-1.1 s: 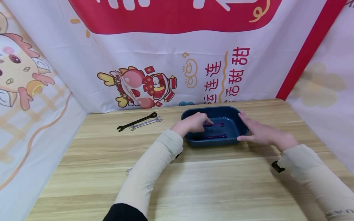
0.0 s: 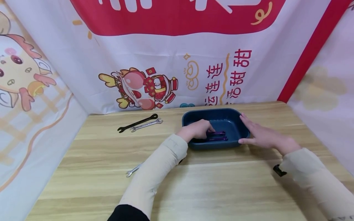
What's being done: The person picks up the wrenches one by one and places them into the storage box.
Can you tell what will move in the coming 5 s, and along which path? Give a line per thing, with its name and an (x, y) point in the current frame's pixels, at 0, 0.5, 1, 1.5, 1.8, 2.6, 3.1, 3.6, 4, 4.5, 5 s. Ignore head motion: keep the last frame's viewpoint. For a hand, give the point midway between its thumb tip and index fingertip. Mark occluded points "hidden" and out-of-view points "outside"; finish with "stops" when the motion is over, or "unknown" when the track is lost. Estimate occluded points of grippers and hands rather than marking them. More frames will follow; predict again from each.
left hand: (208, 134) (208, 133) (207, 134) (207, 134) (207, 133) (207, 134) (209, 132) (212, 124) (209, 119) (201, 116) (191, 116)

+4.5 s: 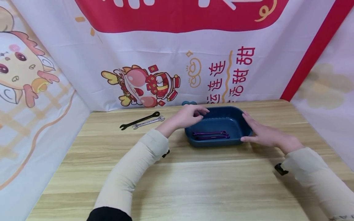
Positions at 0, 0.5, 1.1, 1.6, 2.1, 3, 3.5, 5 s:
left hand: (203, 114) (193, 114) (174, 118) (164, 126) (156, 134) (150, 153) (148, 157) (146, 155)

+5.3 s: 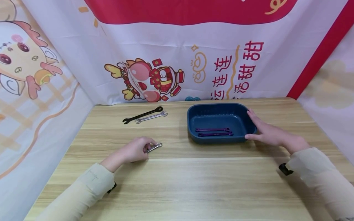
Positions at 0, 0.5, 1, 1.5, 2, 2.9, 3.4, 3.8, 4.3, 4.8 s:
silver combination wrench: (147, 152) (147, 152) (146, 152) (146, 151) (145, 149) (146, 148) (146, 147) (146, 143) (148, 137) (154, 132)
left hand: (148, 150) (149, 151) (149, 150) (149, 150) (148, 150) (148, 149) (148, 148) (148, 142) (152, 137) (159, 132)

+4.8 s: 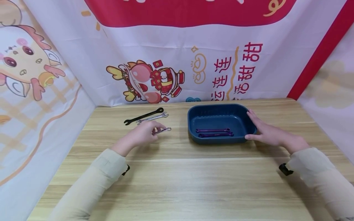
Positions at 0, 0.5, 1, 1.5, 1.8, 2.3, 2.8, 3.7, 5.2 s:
silver combination wrench: (155, 133) (162, 127) (169, 122) (180, 119) (187, 119) (196, 118) (203, 118) (213, 117) (212, 123)
left hand: (160, 133) (167, 127) (173, 122) (183, 120) (191, 119) (198, 118) (205, 119) (215, 118) (215, 123)

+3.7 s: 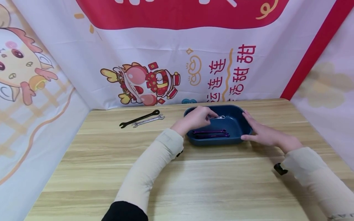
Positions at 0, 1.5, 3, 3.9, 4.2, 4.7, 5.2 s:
silver combination wrench: (209, 118) (208, 124) (208, 129) stops
left hand: (210, 119) (211, 125) (209, 127) (210, 127) (212, 127) (213, 124) (212, 119)

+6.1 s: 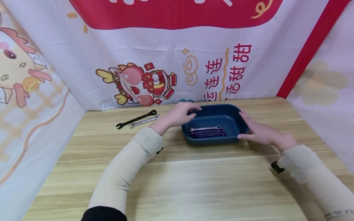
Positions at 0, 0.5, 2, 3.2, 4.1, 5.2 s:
left hand: (197, 113) (177, 110) (144, 114) (144, 121) stops

